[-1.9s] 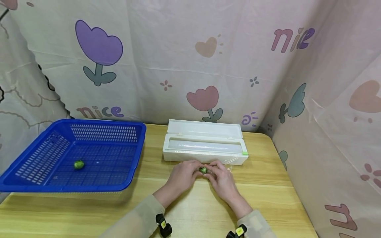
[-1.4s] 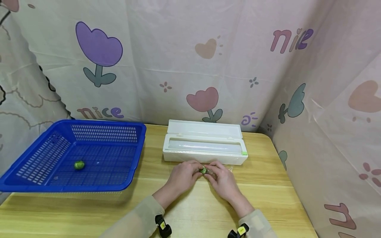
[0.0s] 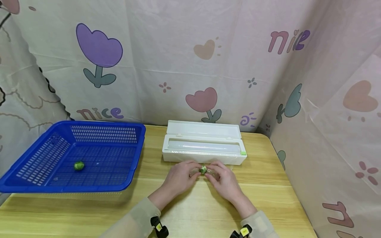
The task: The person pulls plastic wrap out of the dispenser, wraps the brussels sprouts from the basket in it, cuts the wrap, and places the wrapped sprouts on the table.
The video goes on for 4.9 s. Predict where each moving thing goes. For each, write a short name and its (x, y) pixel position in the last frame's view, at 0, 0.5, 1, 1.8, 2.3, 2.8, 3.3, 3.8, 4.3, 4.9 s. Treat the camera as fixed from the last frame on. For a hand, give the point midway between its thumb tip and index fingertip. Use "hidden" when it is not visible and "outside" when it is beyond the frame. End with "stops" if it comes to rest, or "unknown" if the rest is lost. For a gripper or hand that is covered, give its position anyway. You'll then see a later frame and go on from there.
clear plastic wrap sheet: (206, 169) (207, 169) (208, 170) (214, 174) (228, 177) stops
left hand: (198, 173) (198, 173) (198, 174) (199, 172) (204, 174) (216, 172) (227, 167) (235, 160) (240, 155) (242, 151)
right hand: (202, 173) (203, 173) (205, 173) (232, 161) (242, 155) (238, 150) stops

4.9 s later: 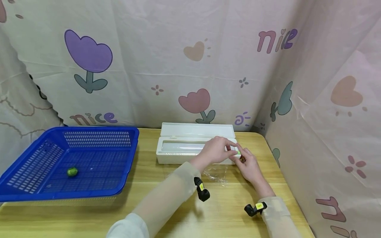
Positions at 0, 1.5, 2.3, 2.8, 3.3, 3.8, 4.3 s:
light green slide cutter: (238, 153) (236, 153) (234, 153) (231, 154) (223, 153) (214, 153) (202, 152)
left hand: (235, 150) (236, 154) (233, 155) (230, 155) (221, 155) (212, 155) (198, 155)

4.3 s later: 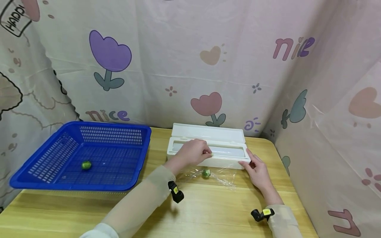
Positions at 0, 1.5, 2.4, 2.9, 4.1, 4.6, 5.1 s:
light green slide cutter: (212, 155) (189, 153) (181, 152) (176, 152) (174, 150) stops
left hand: (208, 157) (185, 155) (175, 154) (169, 152) (172, 153) (167, 153) (168, 153)

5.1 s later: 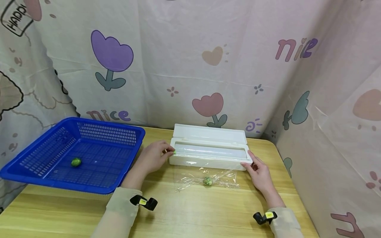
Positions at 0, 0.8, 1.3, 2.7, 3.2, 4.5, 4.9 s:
left hand: (169, 153) (177, 152) (177, 156) (180, 159) (179, 157) (172, 176) (172, 181)
right hand: (243, 158) (240, 163) (241, 164) (245, 166) (245, 167) (247, 181) (248, 185)

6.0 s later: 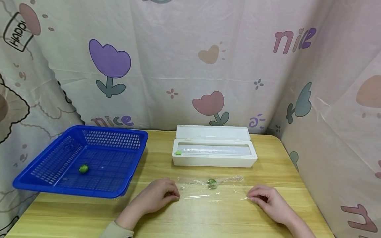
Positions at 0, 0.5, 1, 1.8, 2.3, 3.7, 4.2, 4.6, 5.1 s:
left hand: (174, 201) (176, 200) (182, 196) (210, 182) (209, 183) (207, 184) (208, 182) (206, 183) (205, 185)
right hand: (246, 201) (245, 204) (241, 198) (209, 184) (208, 183) (206, 183) (206, 183) (206, 182) (209, 186)

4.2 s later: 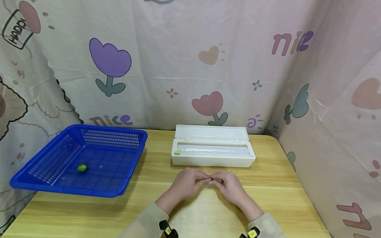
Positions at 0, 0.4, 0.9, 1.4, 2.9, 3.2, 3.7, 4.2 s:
green brussels sprout: (210, 180) (208, 181) (208, 183) (207, 188) stops
clear plastic wrap sheet: (210, 182) (208, 183) (208, 191) (207, 188) (206, 180) (208, 181) (207, 182) (207, 186)
left hand: (207, 182) (205, 183) (204, 185) (203, 190) (203, 190) (203, 188) (202, 182) (202, 186)
right hand: (205, 182) (205, 182) (208, 185) (204, 191) (202, 187) (203, 185) (202, 187) (202, 188)

